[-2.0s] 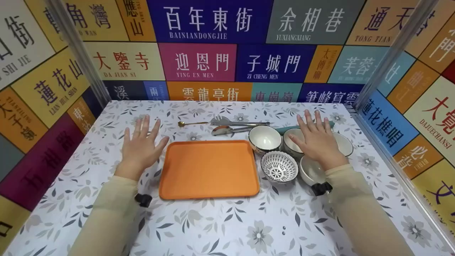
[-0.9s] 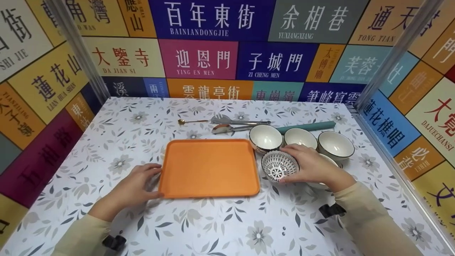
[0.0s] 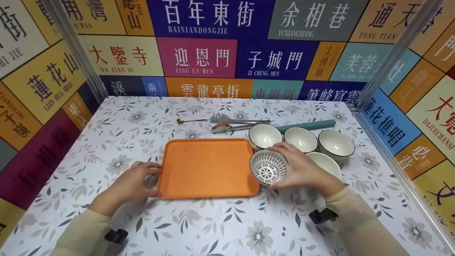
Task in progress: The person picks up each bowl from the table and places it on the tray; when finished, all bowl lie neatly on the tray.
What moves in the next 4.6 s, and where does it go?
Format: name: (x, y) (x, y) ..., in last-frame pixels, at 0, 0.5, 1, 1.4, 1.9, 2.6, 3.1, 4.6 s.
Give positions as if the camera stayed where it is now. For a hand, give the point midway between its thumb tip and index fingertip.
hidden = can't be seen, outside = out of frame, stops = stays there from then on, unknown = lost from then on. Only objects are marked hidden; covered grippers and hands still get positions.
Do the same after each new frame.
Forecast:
black-and-white patterned bowl: (269, 168) (224, 161) (190, 151) (174, 148) stops
right hand: (273, 164) (229, 156) (196, 147) (182, 143) (178, 140) (216, 153) (257, 158) (326, 167)

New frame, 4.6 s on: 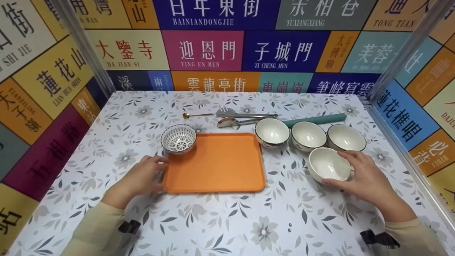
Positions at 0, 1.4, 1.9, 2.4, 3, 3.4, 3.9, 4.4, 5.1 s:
white bowl with plain rim: (329, 166) (318, 169) (281, 172) (255, 168) (217, 169) (192, 171) (186, 173) stops
right hand: (335, 163) (323, 165) (287, 169) (262, 165) (224, 164) (200, 166) (194, 168) (223, 154) (274, 130)

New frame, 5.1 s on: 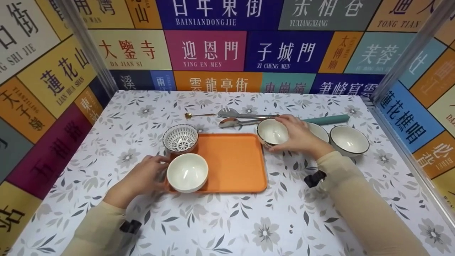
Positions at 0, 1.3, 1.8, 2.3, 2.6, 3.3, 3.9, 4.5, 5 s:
cream bowl with dark rim: (273, 134) (272, 131) (240, 143) (221, 146) (219, 148) stops
cream bowl with dark rim: (313, 137) (313, 137) (313, 137) (313, 137) (313, 137) (313, 137) (310, 137) (310, 136) (289, 135)
right hand: (276, 131) (277, 129) (247, 138) (227, 142) (226, 144) (265, 137) (313, 130) (315, 133) (293, 132)

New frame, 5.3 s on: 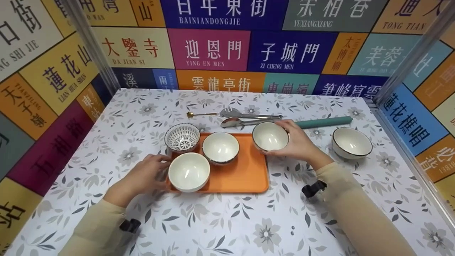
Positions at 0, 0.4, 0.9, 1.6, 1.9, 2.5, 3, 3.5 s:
cream bowl with dark rim: (270, 138) (258, 137) (253, 139) stops
cream bowl with dark rim: (351, 144) (351, 144) (351, 144) (351, 144) (351, 144) (351, 143) (351, 144) (325, 148)
right hand: (275, 134) (262, 133) (259, 135) (304, 131) (333, 129) (358, 137) (358, 140) (334, 144)

